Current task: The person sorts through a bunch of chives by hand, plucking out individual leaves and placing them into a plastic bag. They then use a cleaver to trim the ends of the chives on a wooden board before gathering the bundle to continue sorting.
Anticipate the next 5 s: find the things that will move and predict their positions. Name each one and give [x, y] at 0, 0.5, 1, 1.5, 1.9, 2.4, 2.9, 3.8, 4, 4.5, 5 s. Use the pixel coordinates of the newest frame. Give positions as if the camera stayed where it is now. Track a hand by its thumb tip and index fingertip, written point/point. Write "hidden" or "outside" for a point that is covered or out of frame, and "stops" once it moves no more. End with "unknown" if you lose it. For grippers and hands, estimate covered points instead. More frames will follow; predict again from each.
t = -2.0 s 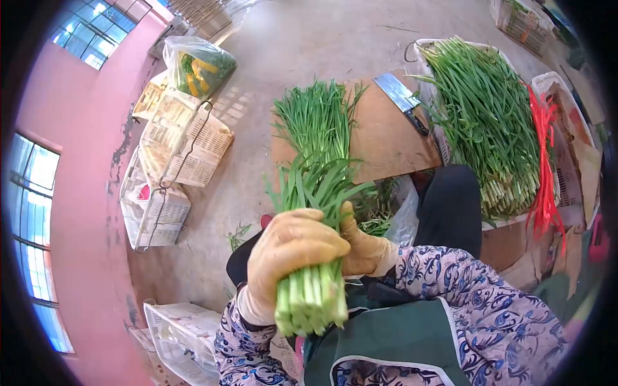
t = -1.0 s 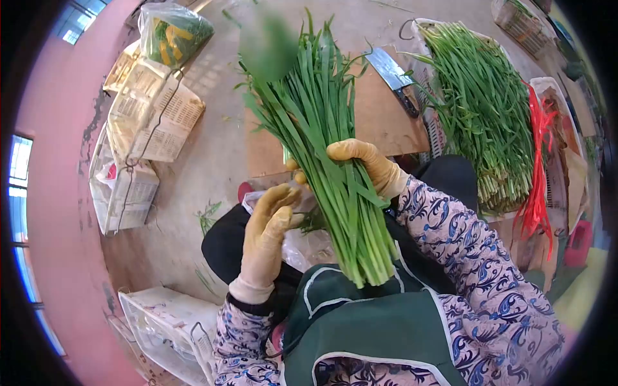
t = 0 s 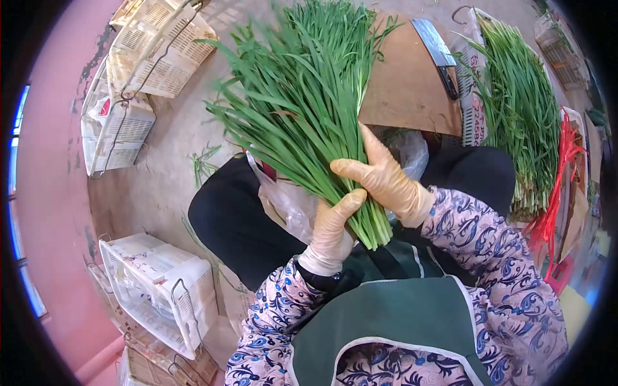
bunch of green chives: [311, 145] [319, 142] [324, 149] [345, 156] [345, 160] [332, 164] [337, 170] [348, 179] [348, 178] [332, 176] [310, 189]
single chive leaf: hidden hidden hidden hidden hidden [391, 93] [366, 124] [377, 119] [396, 104] [445, 107] [427, 188]
left hand: [363, 196]/[351, 164] [372, 196]/[360, 168] [365, 209]/[358, 178] [380, 227]/[367, 189] [375, 232]/[366, 193] [360, 233]/[349, 197] [362, 229]/[353, 198] [363, 239]/[359, 207] [356, 236]/[357, 207] [326, 235]/[333, 218] [297, 248]/[310, 223]
right hand: [338, 165]/[335, 121] [343, 158]/[366, 100] [354, 123]/[368, 85] [354, 134]/[357, 106] [348, 134]/[354, 122] [356, 115]/[361, 117] [367, 130]/[367, 121] [387, 85]/[392, 83] [418, 57]/[422, 62] [508, 82]/[504, 79] [451, 123]/[444, 121]

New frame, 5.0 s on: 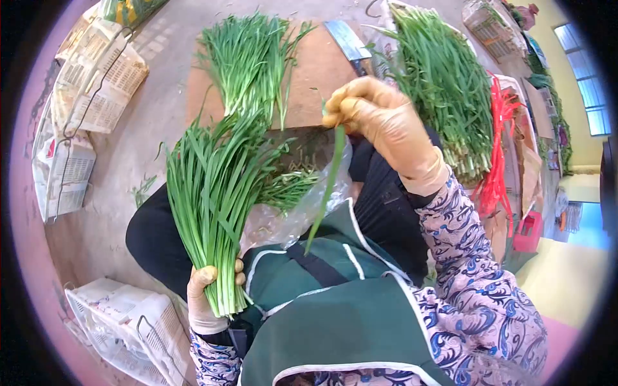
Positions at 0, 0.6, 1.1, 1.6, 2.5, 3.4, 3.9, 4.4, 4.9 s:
bunch of green chives: [214, 207] [185, 230] [198, 158] [213, 163] [224, 104] [202, 147] [141, 153] [134, 153] [129, 154]
left hand: [209, 270]/[224, 243] [199, 330]/[205, 282] [234, 253]/[208, 210] [220, 227]/[227, 202] [283, 208]/[247, 177] [186, 144]/[229, 115] [104, 119]/[116, 96] [82, 130]/[89, 108] [88, 133]/[94, 127]
right hand: [345, 104]/[338, 104] [264, 231]/[259, 243] [222, 202]/[199, 175] [255, 171]/[239, 164] [219, 178]/[220, 134] [224, 212]/[214, 205] [233, 210]/[211, 195] [211, 154]/[211, 97] [240, 153]/[245, 160]

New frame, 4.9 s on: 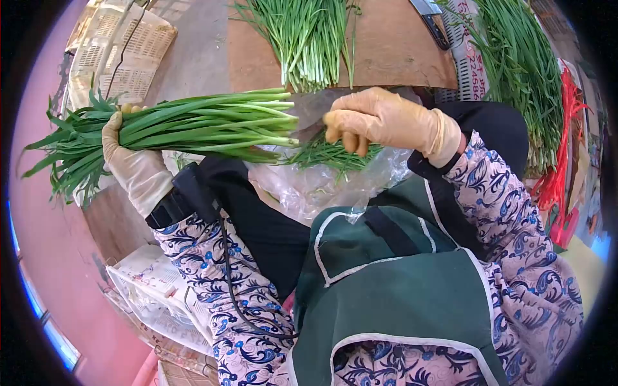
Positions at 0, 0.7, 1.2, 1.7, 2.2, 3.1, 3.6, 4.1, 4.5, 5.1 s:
bunch of green chives: [174, 127] [184, 113] [186, 108] [181, 105] [184, 92] [167, 105] [174, 107] [172, 100] [162, 124] [169, 126]
left hand: [116, 115]/[124, 106] [126, 97]/[135, 87] [131, 90]/[142, 79] [118, 108]/[124, 96] [107, 110]/[112, 91] [100, 127]/[103, 113] [105, 126]/[109, 112] [101, 116]/[105, 103] [93, 160]/[95, 136] [95, 154]/[92, 126]
right hand: [331, 124]/[331, 130] [310, 122]/[309, 141] [317, 140]/[305, 142] [307, 118]/[302, 126] [314, 96]/[293, 104] [364, 119]/[361, 117] [308, 75]/[302, 78] [313, 76]/[314, 85] [362, 105]/[353, 95] [320, 79]/[313, 81]

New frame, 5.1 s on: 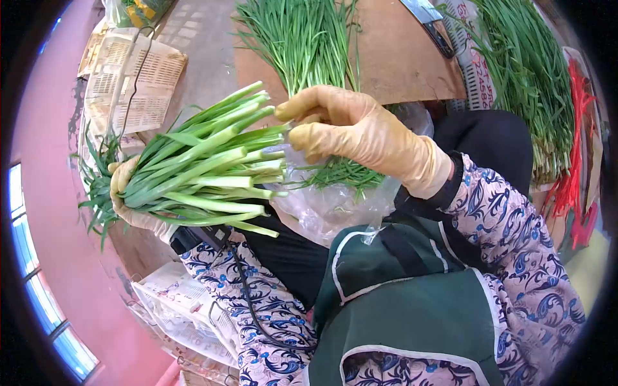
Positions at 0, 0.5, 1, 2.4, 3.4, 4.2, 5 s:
bunch of green chives: [179, 169] [171, 168] [194, 172] [188, 177] [133, 181] [156, 147] [150, 152]
left hand: [115, 198]/[109, 173] [119, 191]/[115, 175] [117, 178]/[117, 149] [103, 181]/[99, 147] [71, 222]/[63, 190] [92, 168]/[100, 142] [90, 178]/[93, 155]
right hand: [296, 130]/[294, 128] [389, 143]/[385, 140] [298, 157]/[292, 149] [294, 164]/[275, 146] [331, 137]/[330, 126] [261, 190]/[253, 161] [236, 185]/[236, 185]

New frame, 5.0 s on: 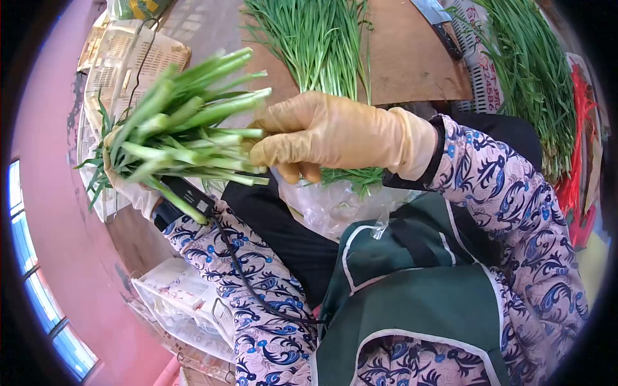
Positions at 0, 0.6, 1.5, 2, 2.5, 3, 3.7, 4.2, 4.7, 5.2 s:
bunch of green chives: [164, 135] [166, 131] [168, 154] [167, 148] [175, 148] [188, 138] [191, 137] [160, 161] [152, 154] [162, 138]
left hand: [102, 156]/[107, 134] [98, 159]/[100, 131] [94, 168]/[93, 141] [84, 179]/[79, 140] [87, 196]/[78, 159] [93, 142]/[97, 112] [100, 137]/[105, 105] [89, 196]/[91, 198] [83, 194]/[80, 204] [108, 158]/[111, 146]
right hand: [259, 150]/[257, 157] [274, 134]/[272, 148] [391, 152]/[385, 149] [232, 144]/[252, 122] [300, 96]/[281, 104] [283, 119]/[288, 99] [289, 111]/[292, 94] [340, 136]/[334, 128] [292, 204]/[292, 191] [224, 154]/[224, 120]

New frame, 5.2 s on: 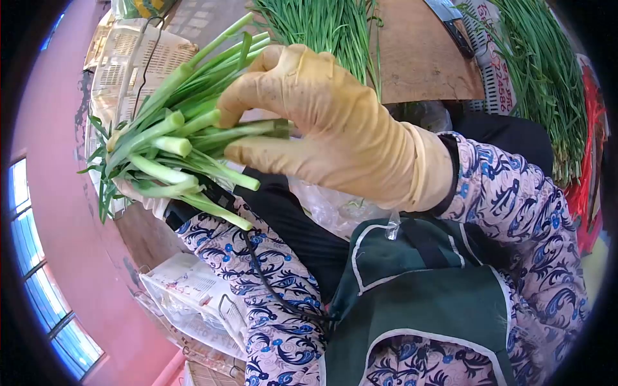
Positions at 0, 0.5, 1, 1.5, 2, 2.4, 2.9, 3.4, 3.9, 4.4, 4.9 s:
bunch of green chives: [174, 135] [193, 105] [194, 115] [170, 146] [171, 148] [171, 143] [175, 151] [156, 184] [168, 181] [177, 163] [181, 162]
left hand: [118, 155]/[121, 143] [126, 124]/[135, 110] [123, 123]/[133, 108] [101, 173]/[101, 159] [94, 164]/[101, 184] [90, 177]/[83, 151] [86, 185]/[78, 153] [85, 200]/[80, 197] [82, 193]/[85, 200] [83, 183]/[80, 183] [83, 184]/[77, 172]
right hand: [241, 153]/[241, 119] [286, 84]/[280, 76] [289, 156]/[268, 143] [420, 169]/[411, 170] [375, 126]/[372, 120] [278, 80]/[280, 68] [302, 95]/[288, 101] [394, 132]/[386, 120] [277, 166]/[263, 151] [283, 143]/[259, 120] [289, 156]/[273, 138]

